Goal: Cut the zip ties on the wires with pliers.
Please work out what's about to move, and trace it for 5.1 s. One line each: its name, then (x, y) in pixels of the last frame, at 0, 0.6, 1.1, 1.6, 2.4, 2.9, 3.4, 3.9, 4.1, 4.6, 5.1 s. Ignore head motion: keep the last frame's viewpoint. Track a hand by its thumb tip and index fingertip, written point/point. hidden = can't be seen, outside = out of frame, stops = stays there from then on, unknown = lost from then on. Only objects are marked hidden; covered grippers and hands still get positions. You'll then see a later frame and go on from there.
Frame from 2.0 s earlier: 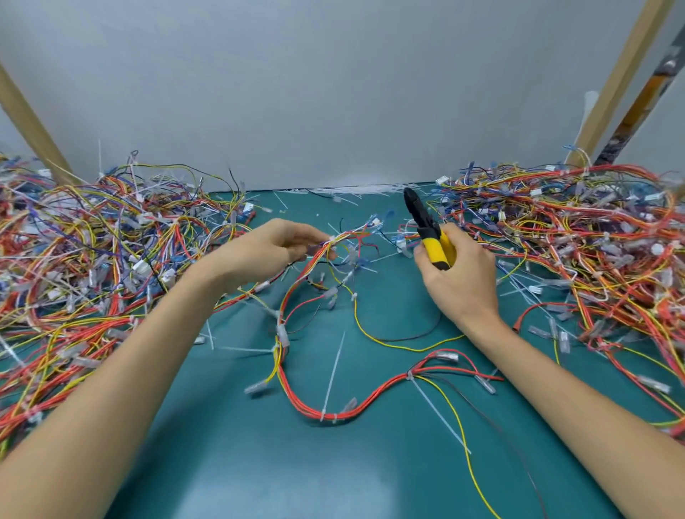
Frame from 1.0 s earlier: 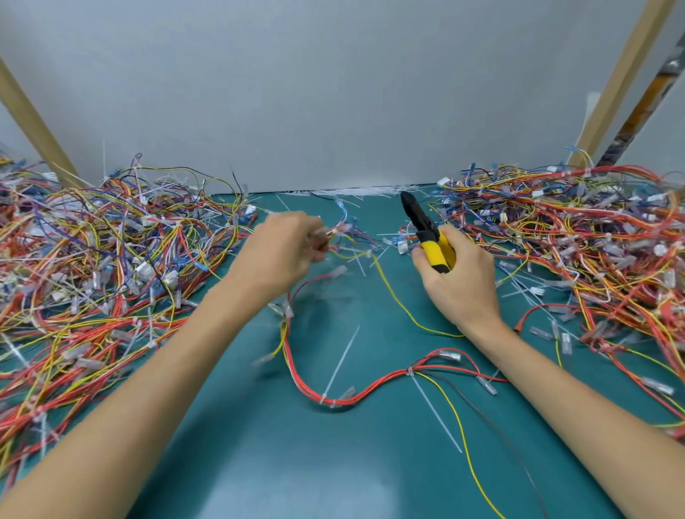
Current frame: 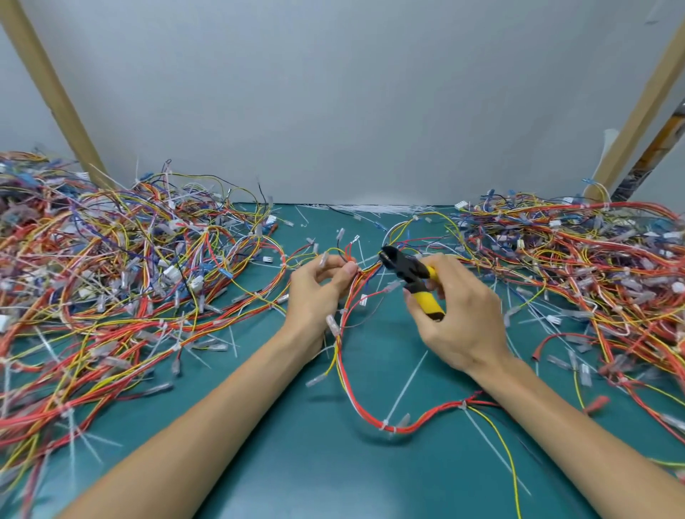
yellow and black pliers: (417, 285) (405, 292) (410, 295) (404, 292) stops
red and yellow zip-tied wire harness: (342, 375) (347, 382) stops
left hand: (353, 267)/(353, 272) (361, 273)/(360, 275) (363, 280)/(366, 282) (359, 279)/(365, 278) (365, 276)/(367, 273) (365, 277)/(367, 280) (366, 273)/(368, 274) (366, 280)/(369, 273) stops
right hand: (410, 294)/(417, 273) (407, 311)/(420, 296) (413, 311)/(422, 298) (415, 313)/(419, 290) (385, 305)/(404, 279) (394, 299)/(405, 272) (397, 286)/(407, 288) (395, 291)/(404, 282) (393, 293)/(404, 279) (391, 291)/(408, 289) (393, 293)/(410, 293)

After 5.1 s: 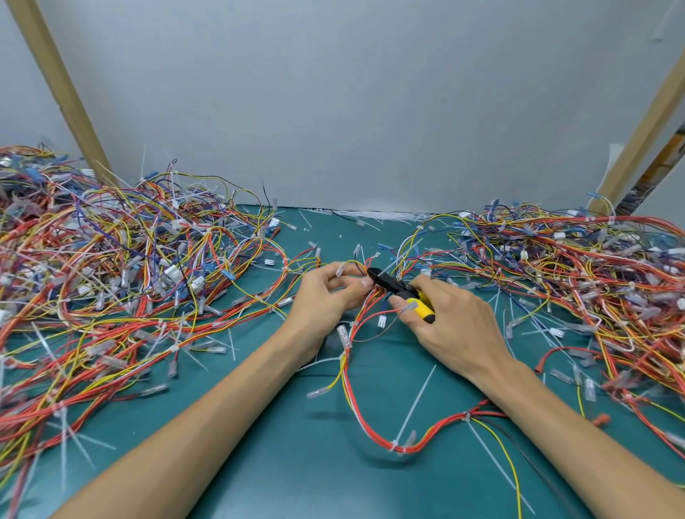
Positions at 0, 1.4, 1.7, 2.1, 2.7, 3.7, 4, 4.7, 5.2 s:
left hand: (367, 286)/(370, 279) (372, 290)/(368, 285) (370, 290)/(368, 283) (371, 290)/(369, 283) (382, 288)/(384, 299) (376, 284)/(381, 301) stops

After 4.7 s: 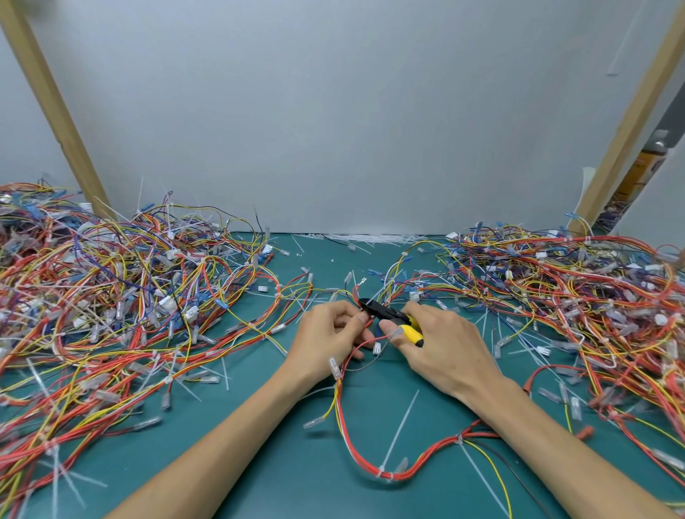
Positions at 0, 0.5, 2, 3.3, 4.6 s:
yellow and black pliers: (398, 322) (398, 321) (451, 296) (478, 280) (459, 303)
red and yellow zip-tied wire harness: (341, 419) (342, 422) (326, 392) (270, 317) (248, 349)
left hand: (364, 315)/(368, 330) (365, 313)/(368, 329) (326, 295)/(342, 288) (319, 254)/(358, 231) (328, 303)/(333, 309)
right hand: (384, 323)/(406, 329) (387, 329)/(406, 325) (461, 267)/(426, 296) (488, 254)/(453, 267) (462, 271)/(438, 304)

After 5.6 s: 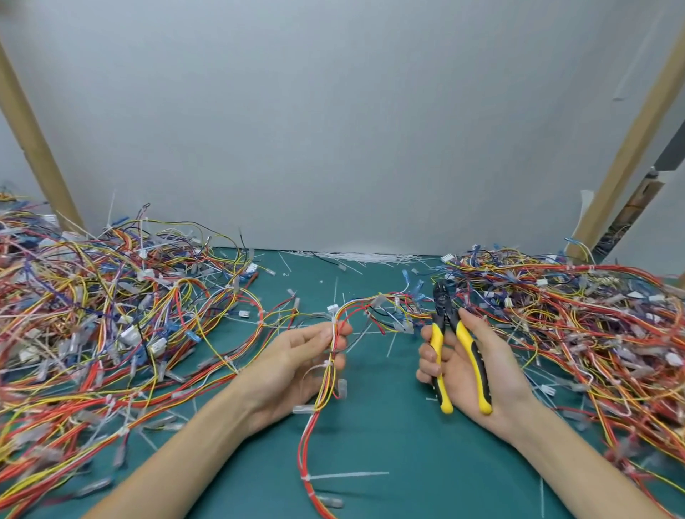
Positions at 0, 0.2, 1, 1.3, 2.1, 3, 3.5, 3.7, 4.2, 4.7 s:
yellow and black pliers: (452, 340) (450, 341) (447, 346) (421, 368) (421, 355) (398, 394) stops
red and yellow zip-tied wire harness: (310, 425) (325, 419) (314, 411) (324, 414) (329, 412) (331, 422) (330, 427) (330, 427) (327, 430) (326, 434)
left hand: (341, 337)/(356, 334) (331, 329)/(349, 331) (327, 324)/(335, 330) (332, 329)/(334, 337) (333, 330)/(331, 341) (343, 344)/(334, 353) (340, 349)/(331, 356) (341, 349)/(331, 355) (343, 349)/(334, 359) (347, 352)/(336, 360)
right hand: (453, 307)/(420, 336) (450, 317)/(414, 332) (426, 353)/(421, 365) (409, 400)/(412, 388) (422, 407)/(418, 379) (396, 412)/(376, 417) (391, 424)/(381, 415) (389, 428)/(382, 417) (389, 425)/(382, 418) (389, 419)/(387, 418)

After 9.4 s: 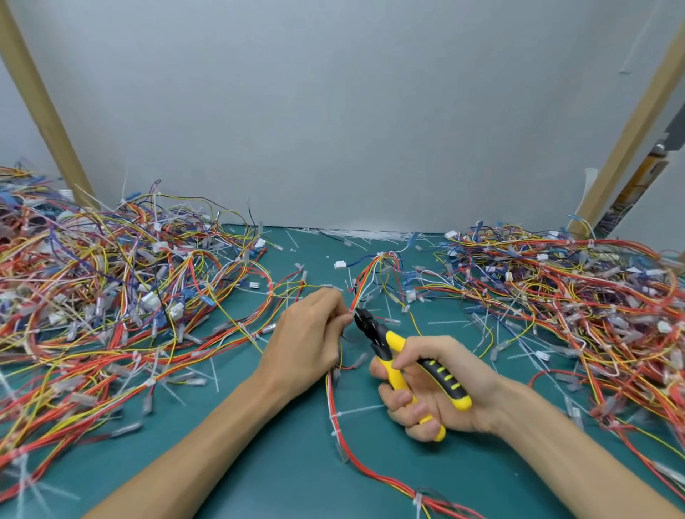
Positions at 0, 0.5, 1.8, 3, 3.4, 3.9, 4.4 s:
yellow and black pliers: (399, 360) (402, 358) (402, 336) stops
red and yellow zip-tied wire harness: (330, 390) (330, 394) (305, 394) (313, 404) stops
left hand: (348, 315)/(341, 323) (353, 316)/(345, 323) (361, 324)/(364, 342) (359, 333)/(360, 348) (362, 336)/(362, 351) stops
right hand: (389, 372)/(385, 376) (385, 375)/(389, 375) (416, 355)/(409, 333) (424, 366)/(420, 344) (422, 366)/(415, 345) stops

